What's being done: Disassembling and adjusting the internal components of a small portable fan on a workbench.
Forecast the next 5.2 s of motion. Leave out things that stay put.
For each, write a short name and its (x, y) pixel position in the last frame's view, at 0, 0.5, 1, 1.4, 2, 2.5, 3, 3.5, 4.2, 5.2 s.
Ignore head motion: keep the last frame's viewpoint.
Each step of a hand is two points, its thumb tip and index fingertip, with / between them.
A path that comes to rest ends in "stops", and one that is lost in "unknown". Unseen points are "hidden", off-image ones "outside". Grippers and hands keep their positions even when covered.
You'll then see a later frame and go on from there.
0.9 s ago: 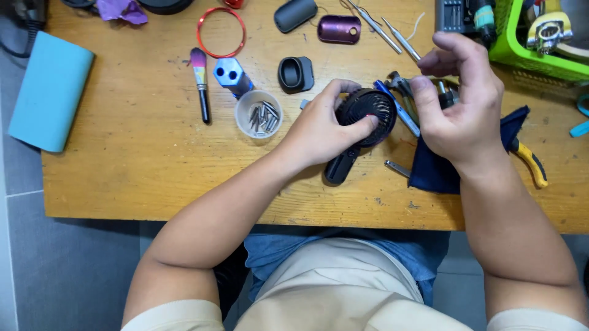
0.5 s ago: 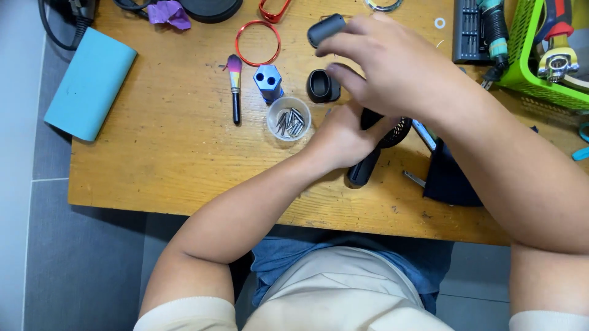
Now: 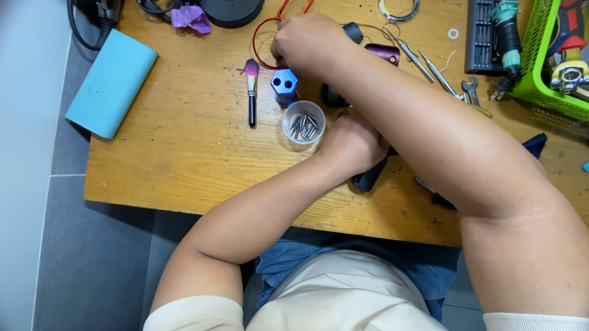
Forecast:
red metallic ring: (273, 43) (334, 81) (429, 138) (427, 111) (423, 114) (428, 124) (430, 128) (423, 133) (418, 125) (422, 132)
navy blue cloth: (451, 198) (451, 198) (451, 198) (474, 176) (506, 138) (427, 131) (425, 137) (419, 137) (413, 132) (418, 134)
small black handheld fan: (375, 164) (390, 143) (420, 149) stops
left hand: (381, 136)/(373, 136) (400, 124)/(388, 100) (414, 123)/(431, 124) (407, 114)/(416, 122) (396, 103)/(408, 114) (408, 122)/(420, 131) (401, 116)/(417, 125) (403, 115)/(419, 125) (392, 111)/(410, 118) (397, 118)/(411, 127)
right hand: (296, 55)/(292, 64) (317, 40)/(317, 43) (444, 135)/(436, 125) (467, 161)/(473, 148) (539, 133)/(549, 132) (446, 119)/(447, 128) (447, 122)/(442, 135) (441, 136)/(438, 141) (439, 133)/(438, 149) (444, 126)/(437, 143)

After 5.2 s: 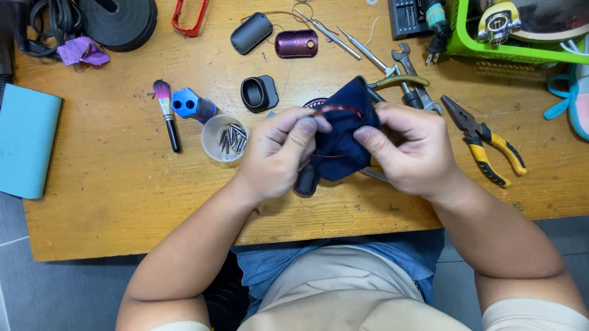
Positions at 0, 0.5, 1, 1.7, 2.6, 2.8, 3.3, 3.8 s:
red metallic ring: (335, 131) (345, 137) (357, 147) (357, 148) (344, 150) (333, 130) (335, 122) (377, 127)
navy blue cloth: (344, 129) (340, 110) (345, 120) (350, 117) (356, 150) (347, 129) (352, 132) (374, 132)
left hand: (309, 119)/(329, 125) (328, 134)/(343, 138) (335, 146)/(347, 156) (347, 170)/(354, 171) (325, 137)/(334, 151) (304, 113)/(319, 126) (306, 112)/(321, 126) (305, 112)/(316, 85)
right hand: (359, 120)/(357, 138) (364, 116)/(359, 116) (372, 115)/(378, 123) (375, 113)/(371, 113) (368, 140)/(358, 139) (362, 136)/(357, 126) (366, 120)/(359, 128) (397, 117)/(393, 99)

